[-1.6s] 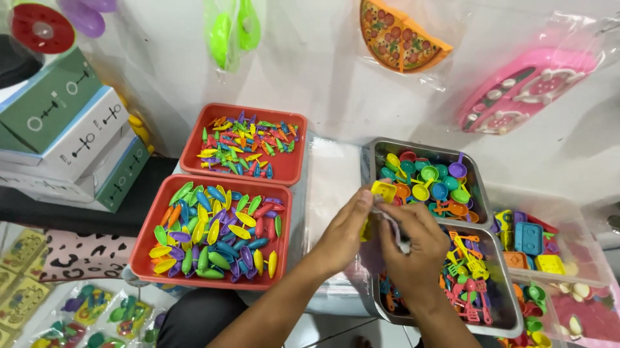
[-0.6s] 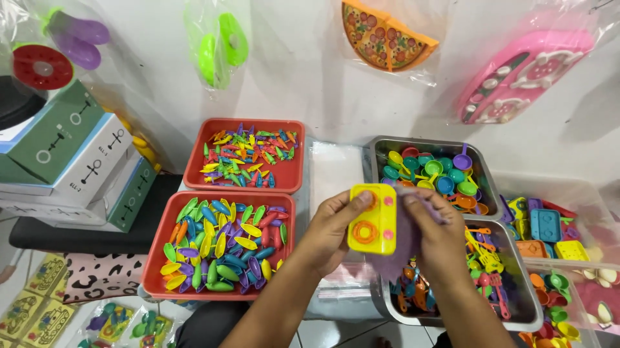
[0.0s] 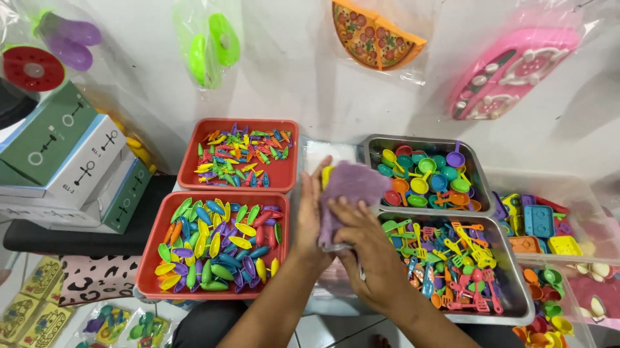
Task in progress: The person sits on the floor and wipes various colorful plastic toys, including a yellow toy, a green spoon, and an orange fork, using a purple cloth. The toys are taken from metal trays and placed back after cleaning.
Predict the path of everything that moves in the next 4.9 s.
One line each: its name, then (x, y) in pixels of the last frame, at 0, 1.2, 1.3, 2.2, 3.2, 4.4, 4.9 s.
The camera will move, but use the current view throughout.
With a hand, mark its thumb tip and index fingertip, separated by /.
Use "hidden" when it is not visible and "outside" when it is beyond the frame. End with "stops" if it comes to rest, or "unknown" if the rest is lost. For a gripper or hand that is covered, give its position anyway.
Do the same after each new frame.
purple cloth: (351, 193) (375, 188) (375, 188) (384, 218) (466, 225) (379, 220) (377, 221)
yellow toy stove: (327, 178) (355, 211) (353, 223) (355, 199) (346, 196) (345, 188) (345, 188)
left hand: (309, 177)/(339, 159) (365, 188)/(379, 186) (351, 182)/(368, 183) (343, 181)/(361, 178) (356, 196)/(352, 169) (373, 204)/(375, 192) (374, 207)/(374, 195)
right hand: (339, 244)/(335, 239) (383, 215)/(379, 207) (378, 218)/(373, 210) (408, 204)/(403, 197) (463, 206)/(463, 190) (390, 219)/(390, 187) (387, 202)/(389, 184)

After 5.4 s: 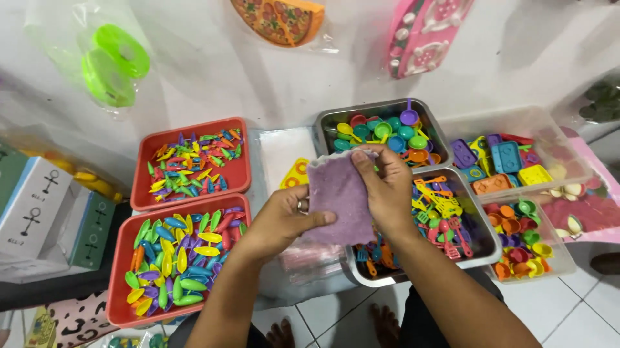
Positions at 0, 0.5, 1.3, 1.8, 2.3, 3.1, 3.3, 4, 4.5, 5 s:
purple cloth: (339, 198) (283, 167) (282, 179) (275, 177) (264, 169) (283, 161) (281, 171) (322, 168) (332, 169) (305, 175)
small yellow toy pot: hidden hidden hidden hidden hidden (291, 172) (301, 179) (344, 167) (350, 165) (345, 162)
left hand: (340, 211)/(334, 198) (281, 170)/(284, 177) (280, 164)/(273, 147) (272, 163)/(267, 148) (261, 156)/(265, 145) (296, 165)/(304, 165) (305, 175)/(303, 170) (317, 172)/(337, 170) (339, 194)/(345, 178) (274, 163)/(296, 163)
right hand: (355, 152)/(352, 149) (428, 139)/(453, 119) (512, 245)/(500, 235) (505, 234)/(528, 223) (496, 233)/(510, 240) (288, 201)/(291, 194) (301, 190)/(305, 161) (340, 181)/(348, 152) (351, 180)/(347, 153) (347, 175)/(345, 147)

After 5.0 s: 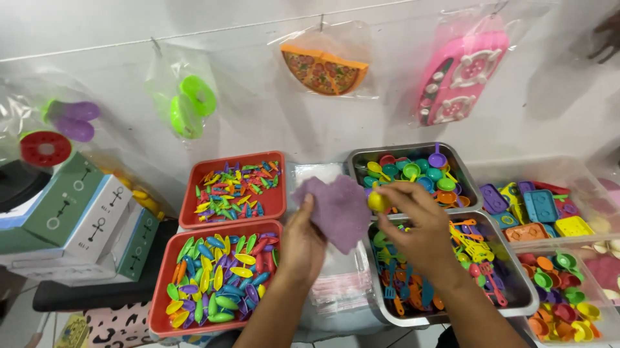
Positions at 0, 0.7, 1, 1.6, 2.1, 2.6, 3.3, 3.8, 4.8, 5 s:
purple cloth: (337, 210) (340, 209) (348, 212) (341, 214) (349, 207) (353, 225) (354, 223) (349, 217) (356, 226) (342, 217)
small yellow toy pot: (376, 201) (359, 207) (371, 205) (357, 214) (367, 209) (367, 214) (358, 200) (362, 201) (370, 204) (374, 199)
left hand: (310, 197)/(329, 198) (333, 211)/(348, 227) (346, 209)/(355, 234) (354, 212)/(360, 215) (355, 219)/(364, 222) (355, 222)/(358, 221) (350, 222)/(342, 215) (317, 203)/(332, 204) (362, 221)/(365, 215) (330, 199)/(347, 220)
right hand: (377, 213)/(376, 187) (359, 220)/(356, 195) (369, 216)/(361, 193) (352, 225)/(370, 201) (358, 217)/(368, 192) (359, 222)/(363, 196) (357, 227)/(364, 207) (373, 213)/(363, 211) (360, 221)/(368, 209) (369, 212)/(375, 205)

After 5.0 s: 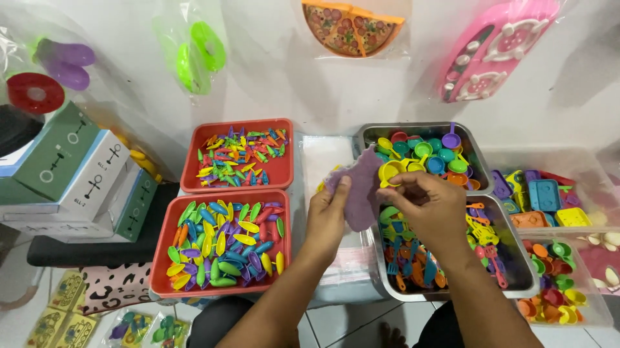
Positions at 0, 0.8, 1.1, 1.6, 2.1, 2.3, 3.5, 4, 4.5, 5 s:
purple cloth: (357, 190) (364, 192) (360, 185) (355, 184) (359, 178) (356, 179) (368, 205) (367, 196) (362, 182) (357, 190)
small yellow toy pot: (390, 174) (380, 185) (374, 188) (372, 186) (379, 179) (373, 180) (384, 174) (383, 176) (382, 178) (376, 185)
left hand: (346, 170)/(363, 193) (377, 198)/(374, 190) (360, 181)/(360, 213) (366, 186)/(363, 198) (363, 192)/(374, 209) (353, 188)/(361, 210) (367, 201)/(371, 191) (361, 206)/(357, 217) (353, 194)/(352, 213) (353, 191)/(355, 187)
right hand: (384, 187)/(392, 180) (379, 192)/(381, 197) (372, 198)/(379, 197) (379, 193)/(374, 187) (376, 193)/(387, 162) (374, 194)/(380, 164) (378, 193)/(377, 182) (376, 194)/(373, 187) (387, 185)/(381, 164) (372, 195)/(378, 176)

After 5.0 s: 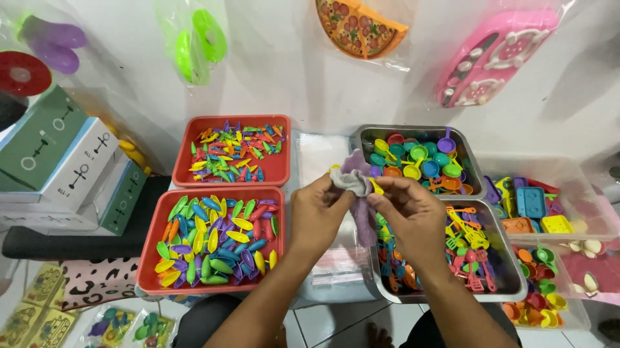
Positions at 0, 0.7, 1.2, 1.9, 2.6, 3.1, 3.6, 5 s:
purple cloth: (356, 190) (332, 168) (278, 158) (270, 157) (284, 161) (308, 162) (317, 171) (350, 168)
small yellow toy pot: (375, 187) (383, 181) (329, 178) (321, 167) stops
left hand: (352, 192)/(355, 188) (310, 162)/(321, 156) (268, 144)/(267, 142) (254, 144)/(256, 139) (283, 155)/(275, 144) (315, 159)/(304, 151) (320, 167)/(318, 157) (336, 179)/(339, 176)
right hand: (372, 196)/(378, 178) (391, 180)/(387, 169) (334, 171)/(332, 165) (329, 179)/(321, 150) (450, 161)/(439, 150) (391, 169)/(386, 164) (388, 156)/(386, 146) (370, 190)/(362, 190)

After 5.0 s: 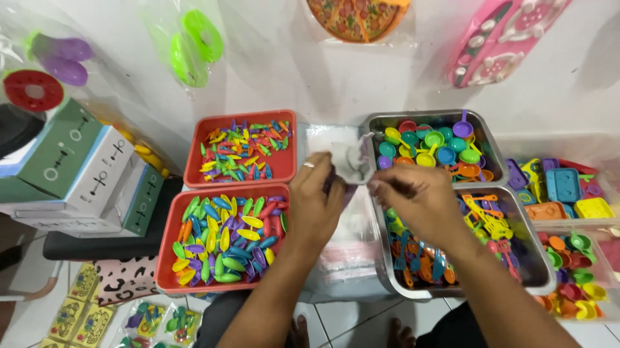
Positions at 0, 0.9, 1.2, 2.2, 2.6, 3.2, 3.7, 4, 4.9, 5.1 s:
purple cloth: (354, 162) (378, 190) (346, 159) (370, 191) (368, 197) (287, 156) (316, 166) (331, 169) (310, 164) (311, 162)
teal toy frying pan: hidden hidden (354, 184) (380, 159) (389, 150) (346, 182) (358, 194) stops
left hand: (340, 174)/(343, 170) (354, 187)/(366, 184) (337, 166)/(343, 165) (378, 183)/(375, 183) (365, 186)/(361, 197) (272, 142)/(283, 146) (307, 150)/(319, 159) (326, 157)/(336, 169) (303, 152)/(313, 159) (302, 152)/(314, 159)
right hand: (375, 184)/(367, 184) (389, 195)/(388, 206) (364, 191)/(350, 189) (385, 170)/(379, 160) (408, 150)/(399, 145) (353, 174)/(352, 170) (435, 186)/(430, 179) (436, 221)/(429, 213) (431, 254)/(436, 244) (432, 254)/(436, 243)

